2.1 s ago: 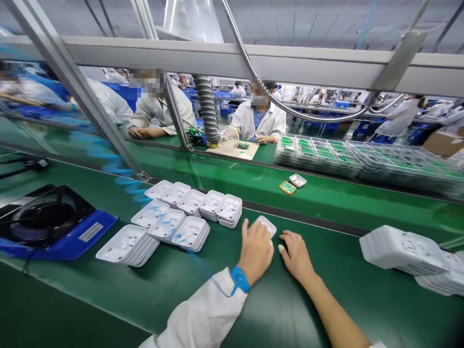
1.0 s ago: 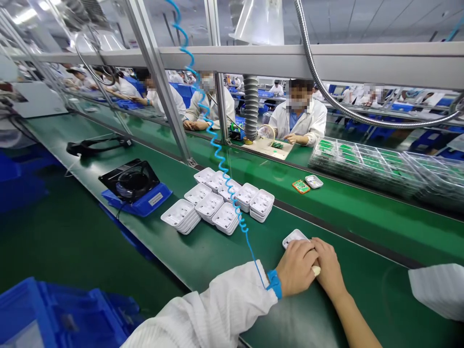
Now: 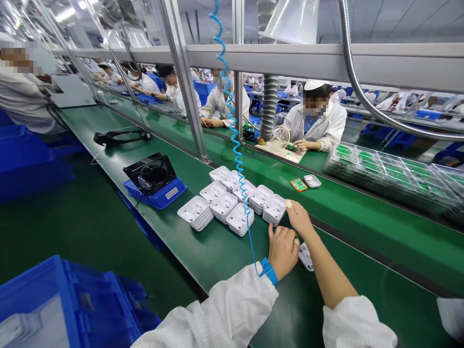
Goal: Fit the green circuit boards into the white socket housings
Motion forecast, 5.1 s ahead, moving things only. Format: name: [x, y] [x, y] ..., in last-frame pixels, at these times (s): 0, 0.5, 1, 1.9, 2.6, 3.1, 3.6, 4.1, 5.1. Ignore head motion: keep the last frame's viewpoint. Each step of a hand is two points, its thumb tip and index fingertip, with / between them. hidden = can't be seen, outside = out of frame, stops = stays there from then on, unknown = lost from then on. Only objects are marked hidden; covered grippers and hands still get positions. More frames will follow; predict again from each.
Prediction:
white socket housing: [307, 256] [314, 251] [310, 245] [305, 236] stops
left hand: [295, 241]/[298, 241] [315, 265]/[317, 263] [319, 258]/[325, 242] [347, 289]/[356, 276] [345, 288]/[355, 276] [342, 287]/[354, 276] [341, 287]/[355, 275] [342, 287]/[354, 276] [344, 290]/[354, 277]
right hand: [288, 202]/[282, 202] [332, 248]/[326, 241] [336, 255]/[330, 247] [330, 248]/[325, 239] stops

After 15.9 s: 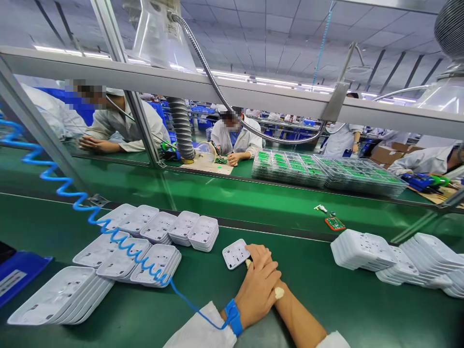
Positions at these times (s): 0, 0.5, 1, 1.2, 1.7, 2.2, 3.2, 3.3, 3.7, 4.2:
green circuit board in orange frame: [335, 223] [335, 223] [335, 223] [335, 223] [287, 214] [250, 278] [270, 282] [272, 282] stops
left hand: [279, 290]/[284, 277] [279, 290]/[283, 277] [276, 287]/[281, 263] [272, 286]/[276, 263] [274, 281]/[272, 262] [259, 261]/[263, 252] [287, 262]/[285, 258] [284, 263]/[285, 260] [273, 262]/[276, 263] [271, 263]/[273, 264]

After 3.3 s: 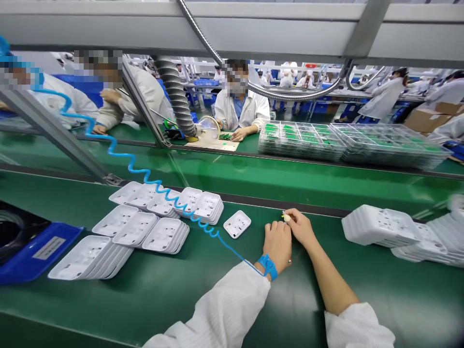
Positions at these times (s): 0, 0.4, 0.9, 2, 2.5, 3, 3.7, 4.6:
white socket housing: [237, 224] [237, 224] [237, 224] [233, 224] [241, 223] [243, 230] [252, 235] [252, 239]
green circuit board in orange frame: [270, 258] [278, 260] [275, 258] [263, 248] [259, 251] [260, 249] [256, 261] [261, 258]
left hand: [288, 238]/[289, 234] [276, 236]/[279, 237] [274, 237]/[277, 238] [254, 224]/[257, 220] [231, 222]/[234, 218] [234, 226]/[237, 222] [248, 226]/[254, 218] [249, 231]/[253, 224]
right hand: [286, 216]/[284, 216] [290, 231]/[286, 229] [287, 237]/[281, 238] [288, 230]/[287, 220] [254, 221]/[253, 221] [262, 223]/[261, 222] [268, 234]/[258, 226] [265, 230]/[263, 225]

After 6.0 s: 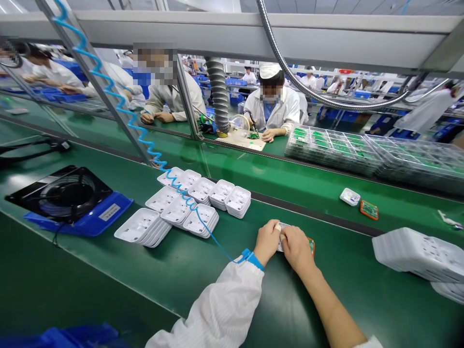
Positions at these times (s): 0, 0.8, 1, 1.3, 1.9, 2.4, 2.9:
white socket housing: [281, 237] [289, 243] [293, 245] [289, 242] [289, 171] stops
green circuit board in orange frame: [309, 247] [309, 263] [309, 267] [309, 274] [277, 177] stops
left hand: [277, 226]/[282, 223] [280, 230]/[288, 223] [283, 232]/[292, 226] [282, 230]/[292, 226] [275, 219]/[276, 213] [296, 240]/[300, 241] [296, 240]/[300, 241]
right hand: [285, 236]/[281, 239] [291, 245]/[293, 245] [293, 245]/[294, 235] [291, 245]/[291, 239] [292, 198]/[298, 187] [301, 239]/[294, 235] [302, 240]/[295, 238]

